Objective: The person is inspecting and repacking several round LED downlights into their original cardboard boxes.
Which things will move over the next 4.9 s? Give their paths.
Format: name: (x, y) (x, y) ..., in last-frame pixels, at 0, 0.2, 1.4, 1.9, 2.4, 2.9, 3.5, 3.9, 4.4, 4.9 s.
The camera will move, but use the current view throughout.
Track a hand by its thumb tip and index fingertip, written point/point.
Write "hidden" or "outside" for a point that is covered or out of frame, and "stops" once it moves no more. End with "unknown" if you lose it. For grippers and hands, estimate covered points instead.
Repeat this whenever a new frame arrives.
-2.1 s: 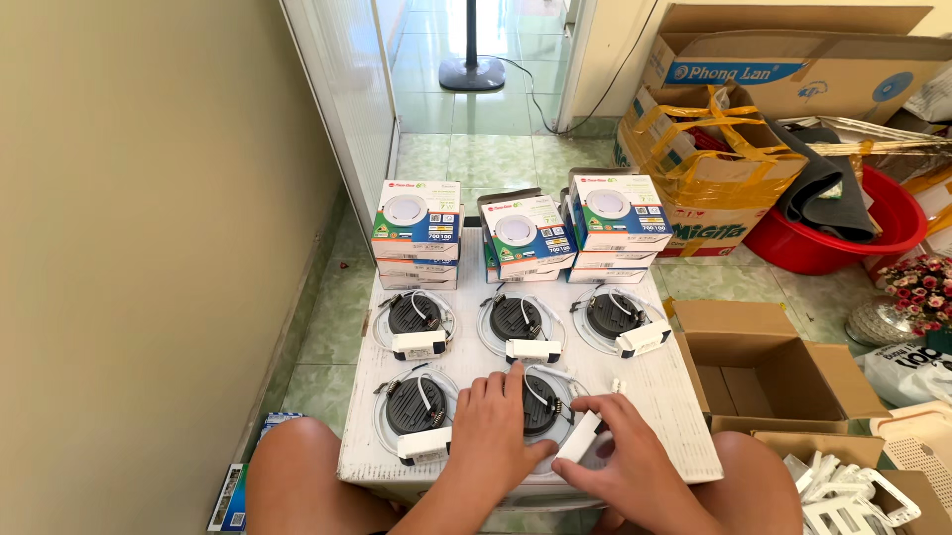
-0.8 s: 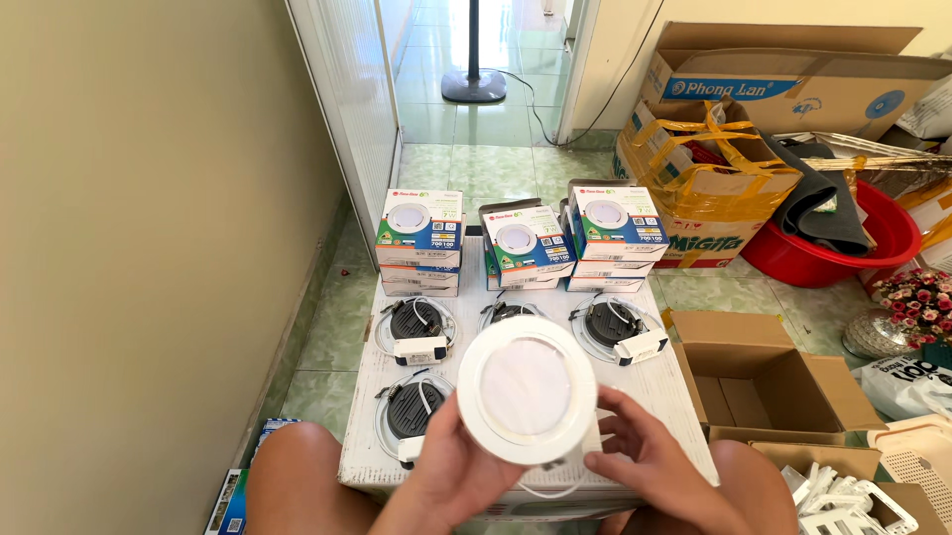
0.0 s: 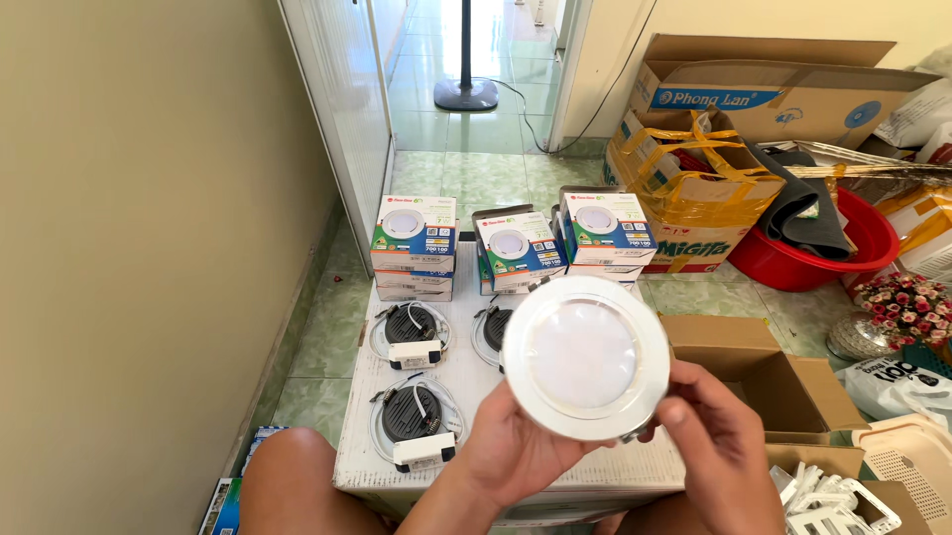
round white LED downlight with dark ribbed back: (585, 357) (610, 352) (591, 323) (590, 332) (587, 314) (589, 307) (578, 297) (582, 307) (581, 317) (595, 318)
white LED driver box with cable: hidden hidden hidden hidden hidden (557, 390) (528, 436) (555, 408) (512, 391) (529, 391)
left hand: (549, 366)/(607, 351) (577, 359)/(629, 335) (526, 336)/(528, 297) (517, 340)/(528, 319) (525, 338)/(518, 280) (530, 310)/(517, 277) (520, 294)/(503, 288) (524, 319)/(509, 280) (521, 323)/(519, 281) (583, 312)/(585, 278)
right hand: (660, 401)/(643, 370) (651, 383)/(648, 349) (635, 353)/(642, 331) (643, 347)/(646, 344) (639, 343)/(642, 297) (632, 319)/(635, 306) (641, 316)/(626, 336) (638, 336)/(639, 310) (624, 343)/(635, 306) (581, 355)/(585, 331)

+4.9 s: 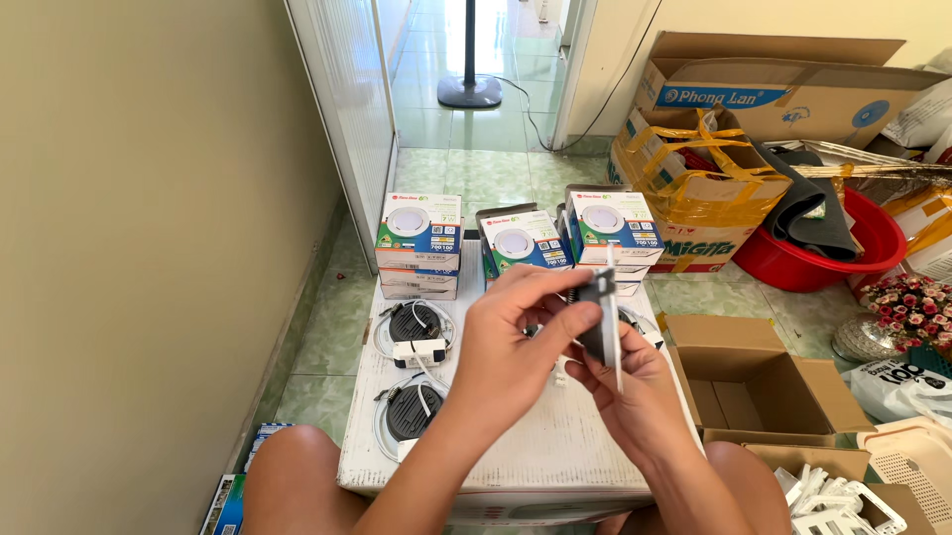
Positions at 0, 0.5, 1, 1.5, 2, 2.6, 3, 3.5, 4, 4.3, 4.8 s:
round white LED downlight with dark ribbed back: (601, 317) (605, 310) (582, 305) (559, 310) (547, 323) (572, 301) (556, 297) (558, 302) (573, 288) (569, 286) (555, 304)
white LED driver box with cable: (533, 389) (550, 389) (567, 389) (580, 386) (596, 414) (537, 430) (526, 431) stops
left hand: (590, 310)/(592, 275) (564, 304)/(563, 277) (522, 313)/(519, 276) (533, 337)/(521, 295) (551, 359)/(532, 314) (553, 343)/(521, 290) (541, 307)/(530, 303) (526, 298)/(511, 276) (533, 324)/(508, 267) (530, 325)/(504, 270) (513, 318)/(498, 277)
right hand: (586, 353)/(590, 329) (595, 355)/(605, 303) (632, 334)/(633, 303) (613, 334)/(619, 293) (583, 340)/(585, 302) (617, 332)/(629, 314) (603, 322)/(629, 303) (603, 319)/(600, 289) (607, 334)/(624, 274) (607, 331)/(627, 272) (607, 328)/(605, 292)

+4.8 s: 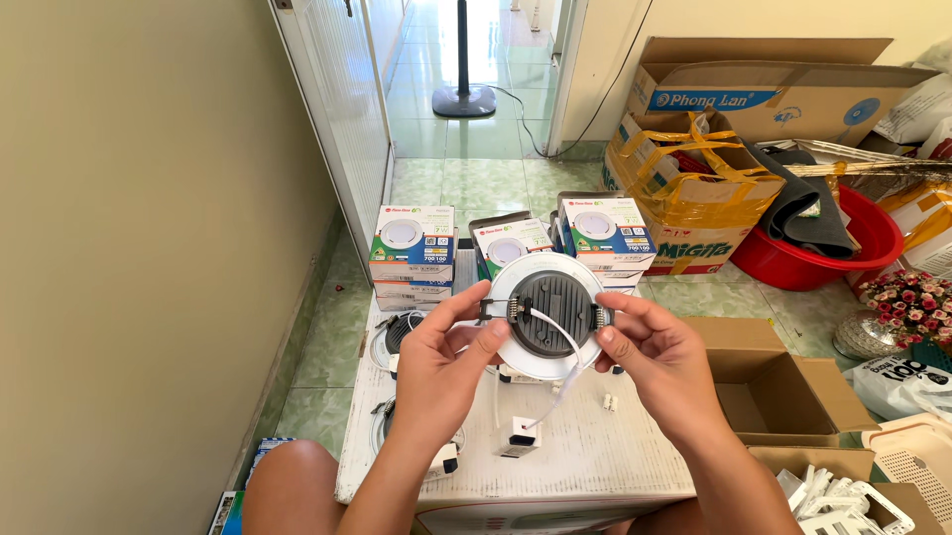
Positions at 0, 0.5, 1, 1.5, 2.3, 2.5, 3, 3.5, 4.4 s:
round white LED downlight with dark ribbed back: (547, 314) (538, 327) (543, 320) (546, 316) (592, 326) (577, 322) (551, 317) (544, 320) (569, 330)
white LED driver box with cable: (521, 437) (534, 459) (520, 436) (516, 434) (535, 447) (539, 451) (519, 452) (484, 449) (543, 452)
left hand: (505, 329)/(490, 288) (494, 310)/(487, 302) (498, 328)/(482, 301) (497, 324)/(475, 295) (588, 374)/(574, 323) (549, 347)/(531, 309) (501, 335)/(474, 309) (506, 339)/(491, 307) (547, 532)/(540, 415)
right hand: (600, 335)/(598, 300) (591, 331)/(584, 323) (600, 335)/(603, 310) (599, 335)/(617, 299) (571, 357)/(576, 331) (588, 338)/(595, 317) (602, 335)/(628, 326) (583, 358)/(636, 348) (622, 346)/(631, 316)

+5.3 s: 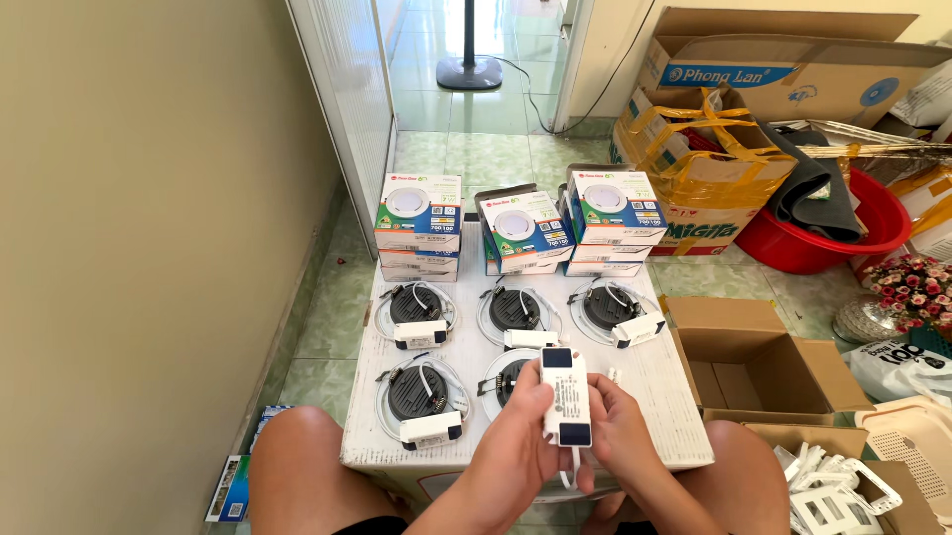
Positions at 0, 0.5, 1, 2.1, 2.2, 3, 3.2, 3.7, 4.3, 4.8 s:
white LED driver box with cable: (565, 397) (566, 384) (570, 394) (593, 431) (595, 429) (595, 430) (593, 430) (603, 431) stops
left hand: (551, 384)/(577, 384) (556, 382)/(579, 363) (558, 399)/(575, 381) (570, 429)/(586, 400) (578, 427)/(586, 397) (585, 427)/(577, 399) (585, 427)/(576, 400) (590, 429)/(587, 401) (596, 432)/(589, 402) (588, 433)/(588, 403)
right hand: (572, 404)/(562, 390) (584, 417)/(568, 394) (585, 449)/(600, 394) (590, 468)/(598, 434) (598, 461)/(589, 434) (608, 452)/(591, 449) (605, 450)/(590, 455) (627, 445)/(584, 442) (624, 452)/(583, 453) (631, 453)/(585, 449)

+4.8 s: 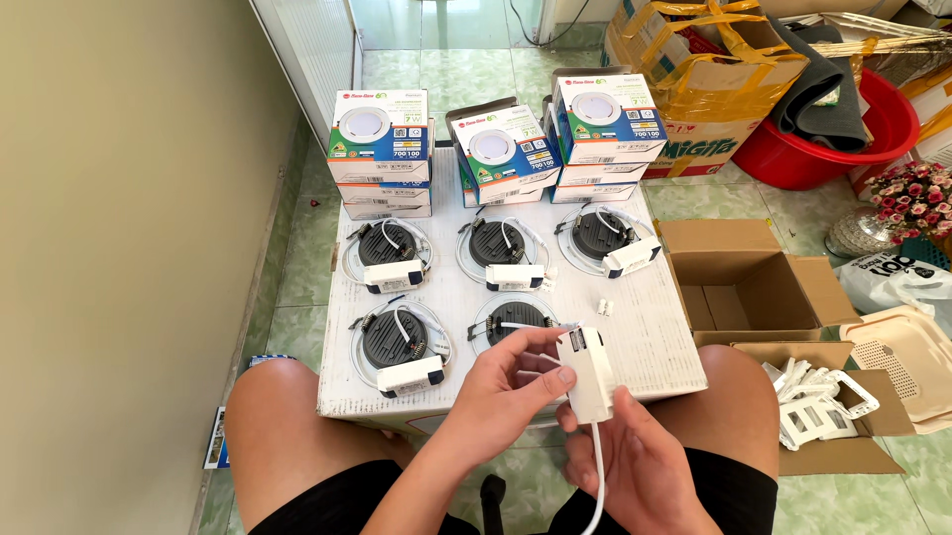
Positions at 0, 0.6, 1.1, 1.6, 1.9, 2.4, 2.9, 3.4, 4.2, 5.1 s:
white LED driver box with cable: (586, 374) (578, 385) (577, 381) (572, 382) (559, 383) (558, 381) (550, 380) (558, 384) (597, 369) (615, 366)
left hand: (572, 373)/(573, 340) (576, 382)/(574, 349) (570, 370)/(581, 336) (562, 368)/(569, 334) (569, 378)/(558, 336) (552, 373)/(559, 335) (542, 371)/(559, 342) (562, 387)/(560, 335) (592, 407)/(594, 355) (593, 473)/(560, 374)
right hand: (619, 389)/(569, 387) (590, 411)/(561, 398) (580, 414)/(562, 393) (594, 412)/(554, 387) (569, 419)/(553, 386) (578, 415)/(562, 396) (564, 416)/(579, 406) (563, 422)/(577, 395) (616, 374)/(570, 368) (631, 362)/(573, 339)

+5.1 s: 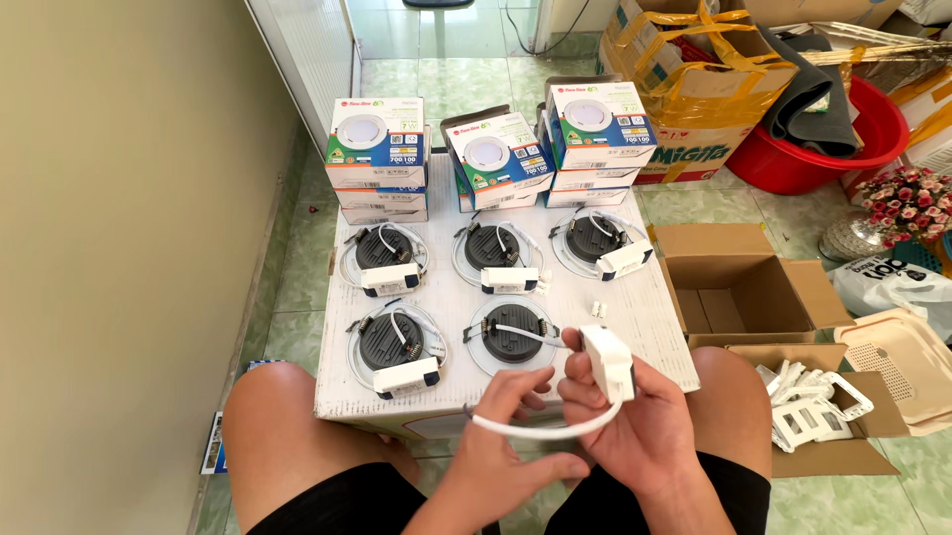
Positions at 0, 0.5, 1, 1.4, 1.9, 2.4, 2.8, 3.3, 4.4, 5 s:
round white LED downlight with dark ribbed back: (512, 333) (512, 333) (512, 333) (512, 333) (510, 334) (529, 355) (569, 379) (571, 402) (517, 352) (540, 355)
white LED driver box with cable: (607, 364) (517, 328) (487, 338) (472, 374) (474, 365) (468, 368) (506, 355) (516, 374) (462, 360) (483, 372)
left hand: (585, 469)/(553, 373) (501, 338)/(514, 324) (465, 339)/(495, 333) (479, 370)/(477, 346) (495, 381)/(481, 366) (486, 378)/(452, 339) (521, 364)/(493, 309) (535, 385)/(529, 331) (487, 364)/(464, 314) (519, 383)/(482, 310)
right hand: (622, 360)/(567, 339) (555, 374)/(555, 339) (595, 377)/(587, 369) (579, 344)/(570, 327) (528, 325)/(542, 293) (548, 347)/(537, 310) (576, 367)/(563, 319) (578, 379)/(554, 332) (580, 364)/(566, 307) (547, 415)/(566, 329)

